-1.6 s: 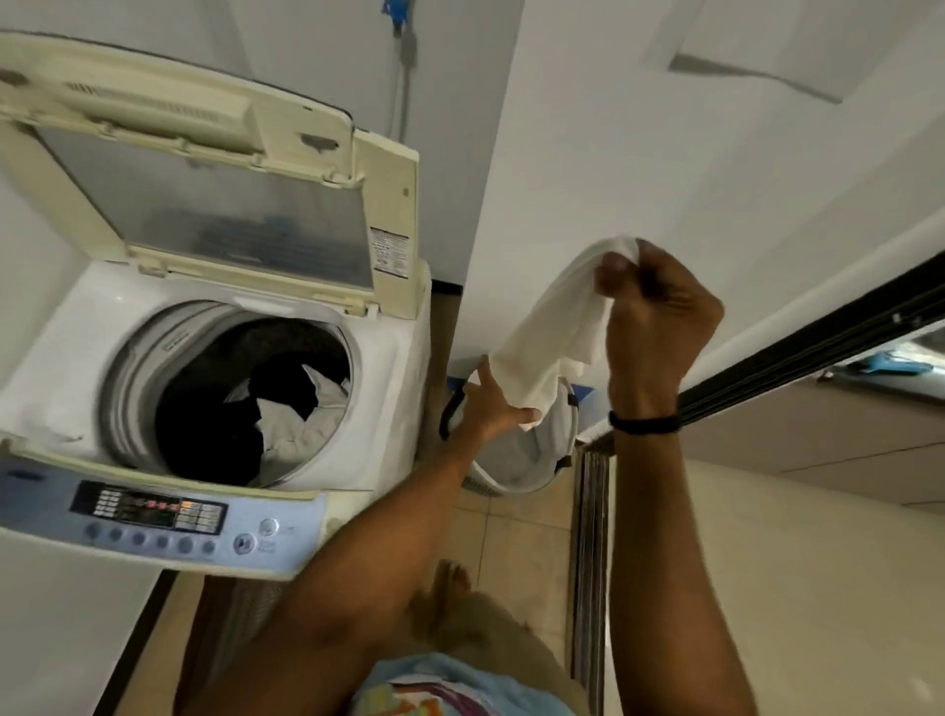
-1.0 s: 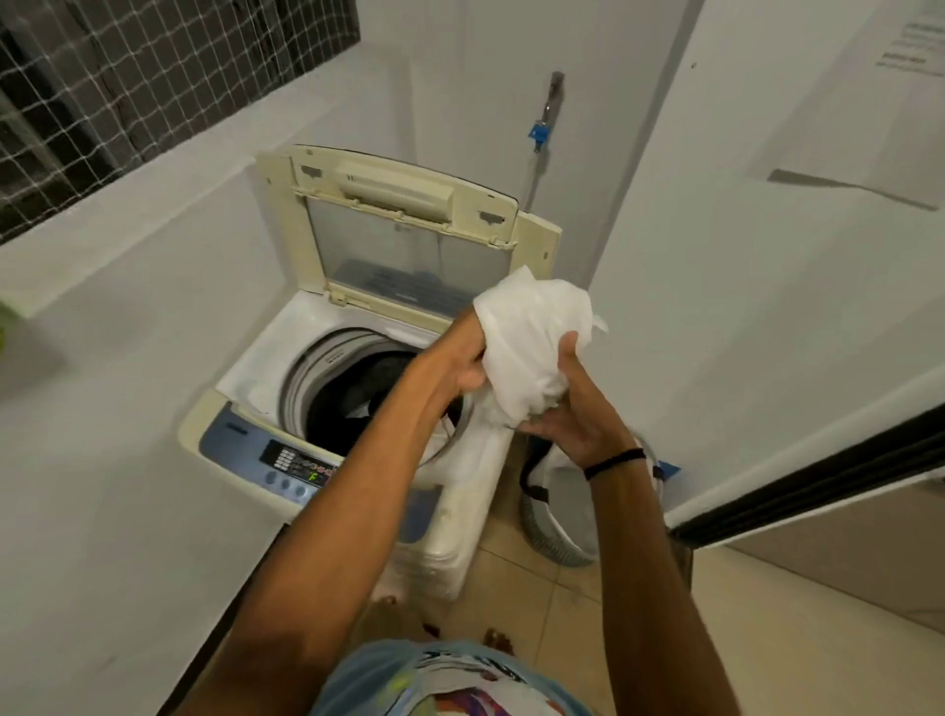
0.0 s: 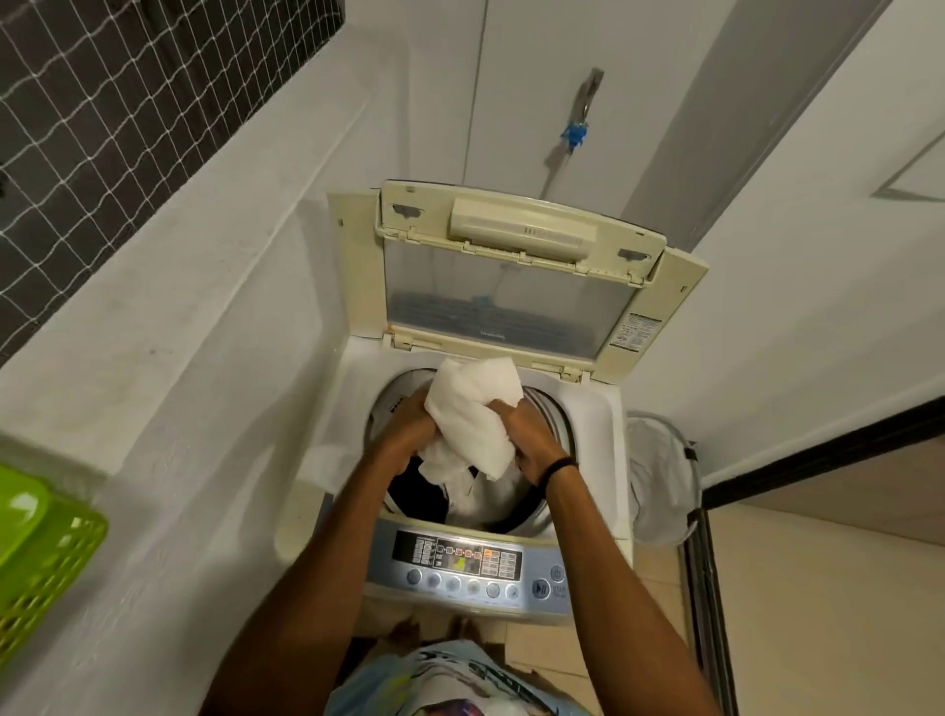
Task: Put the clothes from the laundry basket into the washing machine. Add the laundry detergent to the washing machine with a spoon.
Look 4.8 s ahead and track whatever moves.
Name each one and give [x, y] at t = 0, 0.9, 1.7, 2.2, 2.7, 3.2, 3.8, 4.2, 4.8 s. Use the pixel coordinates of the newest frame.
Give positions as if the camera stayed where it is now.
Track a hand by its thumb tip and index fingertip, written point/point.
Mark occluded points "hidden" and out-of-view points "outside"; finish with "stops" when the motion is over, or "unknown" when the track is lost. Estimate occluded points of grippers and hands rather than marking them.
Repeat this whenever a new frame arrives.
white cloth: [472, 413] [449, 477] stops
left hand: [440, 417]/[438, 402] [478, 364]/[476, 383] [476, 358]/[473, 372] [474, 387]/[473, 392] [455, 390]/[452, 404] [258, 350]/[233, 329] outside outside outside
right hand: [486, 401]/[483, 405] [500, 370]/[490, 392] [502, 365]/[500, 378] [492, 392]/[489, 398] [475, 400]/[464, 408] [306, 339]/[296, 329] outside outside outside

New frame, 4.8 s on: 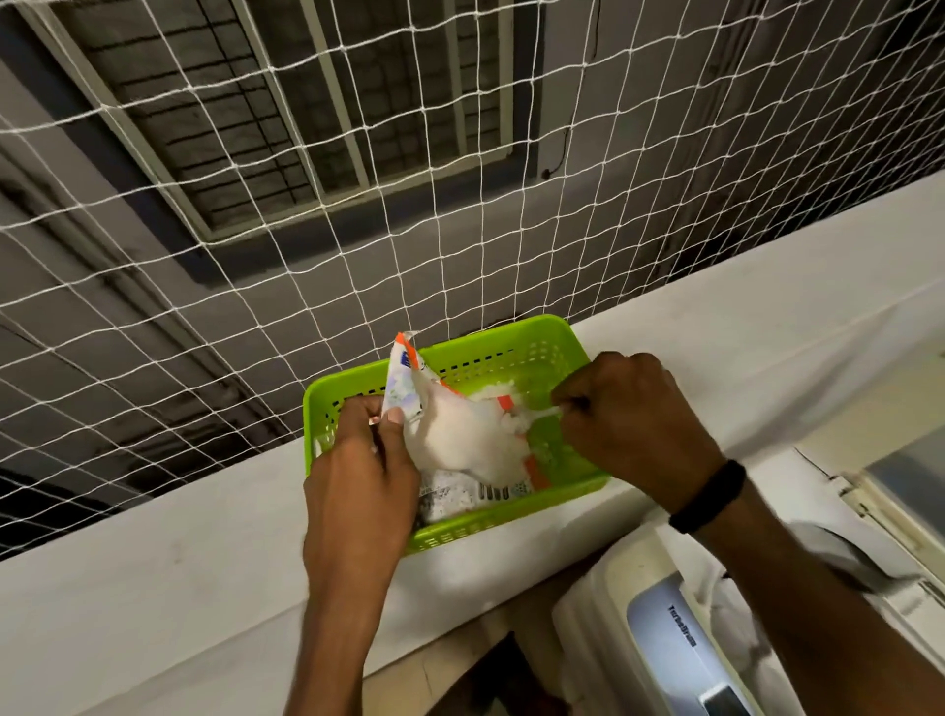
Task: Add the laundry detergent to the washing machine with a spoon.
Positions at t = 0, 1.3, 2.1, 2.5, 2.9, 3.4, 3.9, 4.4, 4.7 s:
metal spoon: [537, 415] [473, 472] [514, 419] [575, 421] [821, 450] outside outside outside outside
left hand: [389, 407]/[397, 408] [389, 411]/[394, 408] [402, 405]/[397, 409] [439, 399]/[421, 380] [697, 407]/[691, 396] outside [920, 603]/[941, 618] [935, 602]/outside outside
right hand: [560, 403]/[547, 398] [501, 425]/[493, 452] [585, 403]/[557, 408] [656, 417]/[622, 412] [899, 482]/[870, 466] outside outside outside outside

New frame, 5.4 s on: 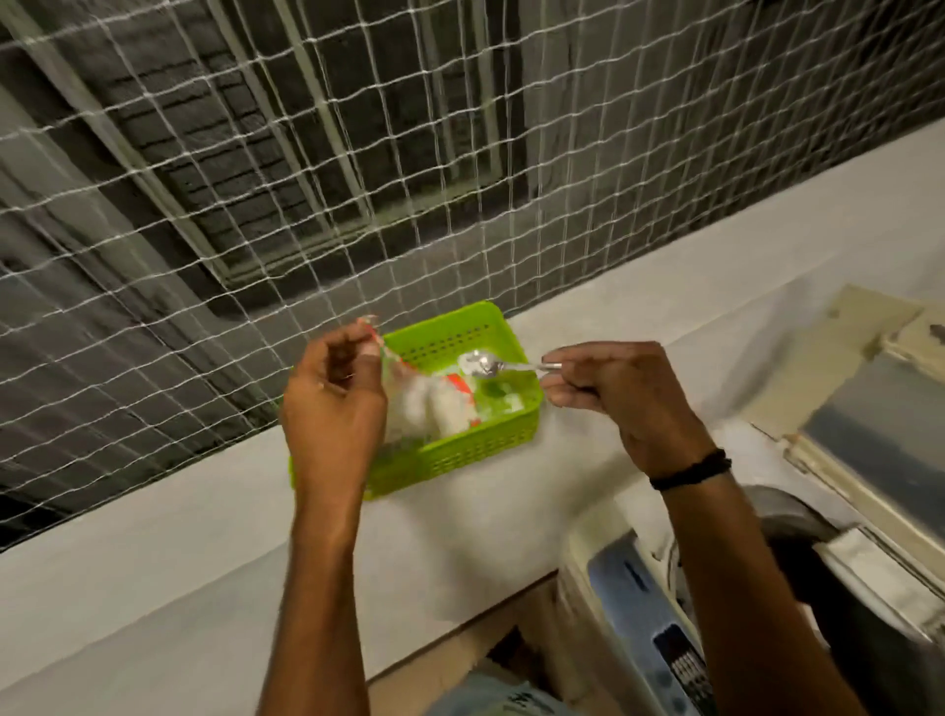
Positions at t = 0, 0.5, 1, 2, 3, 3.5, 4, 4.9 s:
metal spoon: [509, 366] [415, 378] [410, 403] [455, 375] outside [942, 614] [923, 552] [459, 390]
open detergent powder packet: [421, 406] [415, 427] [415, 434] [423, 400] stops
left hand: [372, 343]/[367, 330] [360, 363]/[368, 376] [356, 363]/[369, 371] [354, 354]/[346, 339] [870, 498]/[882, 496] [869, 573]/[884, 583] [851, 494]/[855, 473] [362, 386]/[353, 378]
right hand: [572, 373]/[550, 362] [438, 363]/[436, 370] [444, 378]/[429, 393] [519, 367]/[501, 372] outside outside outside [479, 382]/[472, 384]

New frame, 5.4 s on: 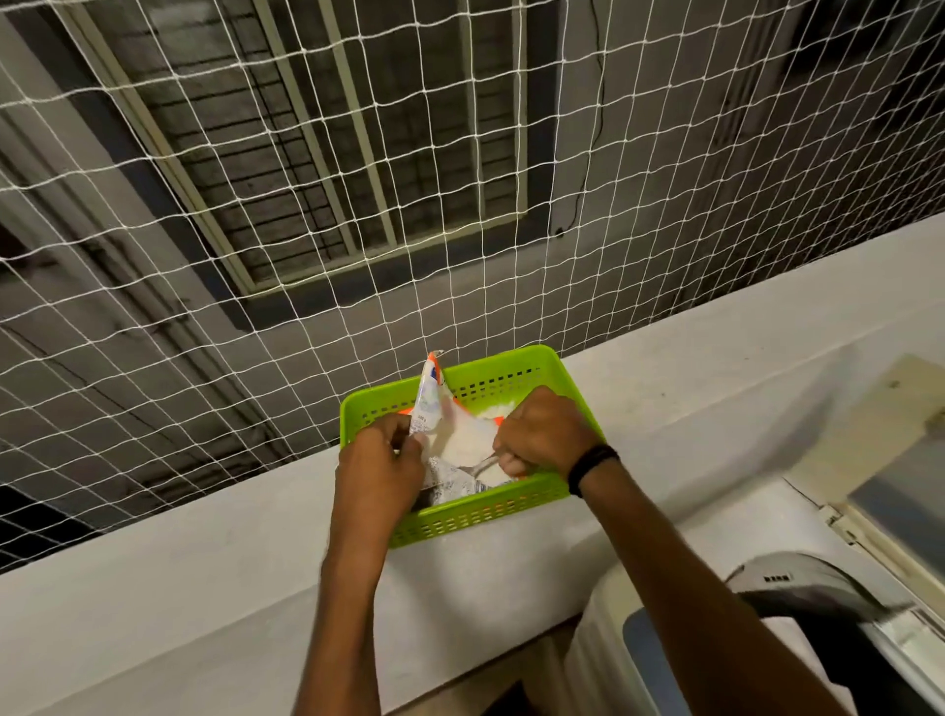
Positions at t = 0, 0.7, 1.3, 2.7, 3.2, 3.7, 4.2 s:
metal spoon: [484, 464] [488, 431] [568, 415] outside outside [858, 492] [538, 414]
open detergent powder packet: [452, 443] [459, 442] [479, 443] stops
left hand: [418, 433]/[425, 428] [416, 430]/[418, 411] [469, 375]/[464, 361] [909, 672]/[898, 640] [895, 596]/[894, 576] [762, 447]/[758, 433] [446, 391]/[428, 377]
right hand: [504, 438]/[507, 445] [544, 418]/[526, 425] [647, 424]/[622, 420] outside outside [912, 533]/[895, 516] [593, 409]/[577, 407]

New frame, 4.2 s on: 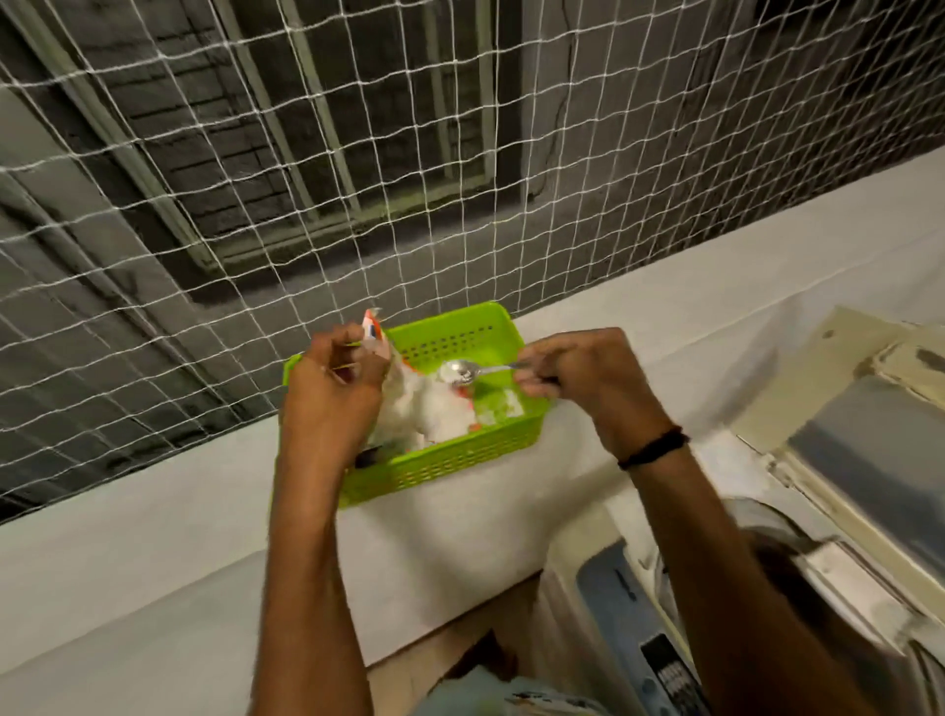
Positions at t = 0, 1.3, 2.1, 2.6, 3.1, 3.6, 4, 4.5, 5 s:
metal spoon: [484, 371] [426, 403] [507, 367] [758, 414] outside [921, 615] [919, 607] [903, 548] [756, 408]
open detergent powder packet: [413, 406] [412, 416] [394, 394] stops
left hand: [388, 349]/[371, 336] [369, 375]/[378, 366] [416, 308]/[409, 293] [669, 328]/[673, 314] [867, 487]/[876, 482] [832, 556]/[824, 559] [833, 557]/[821, 555] [835, 485]/[851, 479] [671, 327]/[668, 304]
right hand: [539, 364]/[523, 363] [468, 376]/[462, 393] [588, 372]/[562, 368] [849, 454]/[816, 437] outside [931, 652]/[919, 636] [931, 651]/[924, 631] [932, 598]/[929, 579] [822, 455]/[806, 437]

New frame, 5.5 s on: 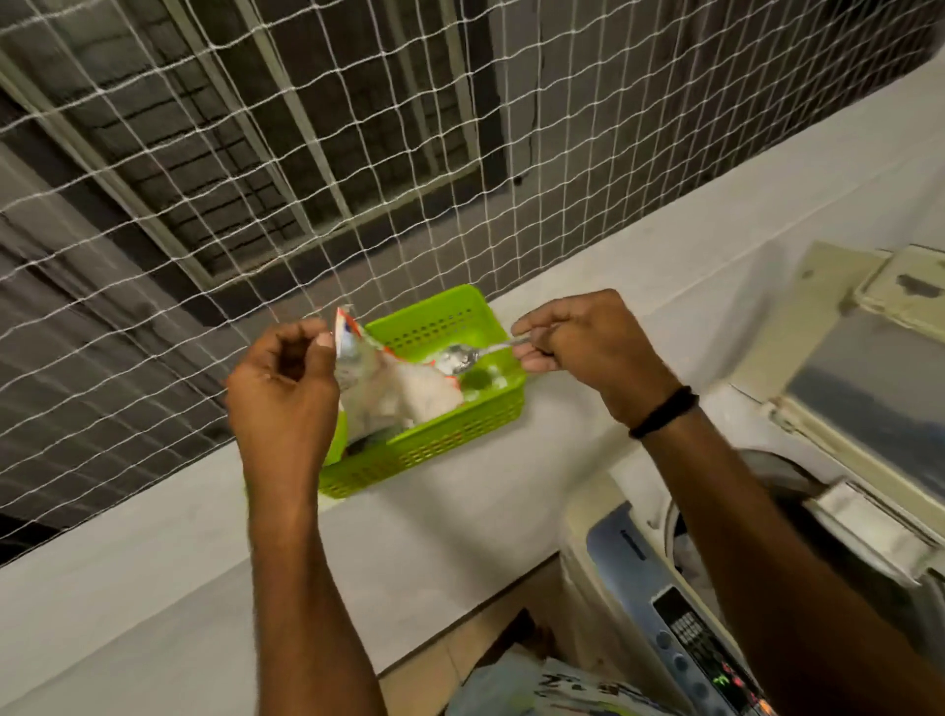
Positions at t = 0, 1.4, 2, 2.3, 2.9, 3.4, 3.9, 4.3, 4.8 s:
metal spoon: [483, 351] [414, 368] [429, 348] [488, 337] [821, 405] [942, 517] [931, 535] [901, 480] [736, 384]
open detergent powder packet: [390, 391] [401, 401] [411, 390] stops
left hand: [327, 342]/[327, 333] [338, 378]/[341, 380] [331, 352]/[330, 336] [377, 322]/[375, 310] [718, 368]/[730, 356] [851, 476]/[868, 476] [837, 507]/[848, 509] [812, 430]/[820, 416] [658, 341]/[659, 325]
right hand: [536, 339]/[513, 339] [461, 338]/[451, 351] [490, 335]/[471, 335] [557, 335]/[531, 333] [889, 440]/[864, 421] outside outside [944, 530]/[941, 511] [781, 422]/[765, 407]

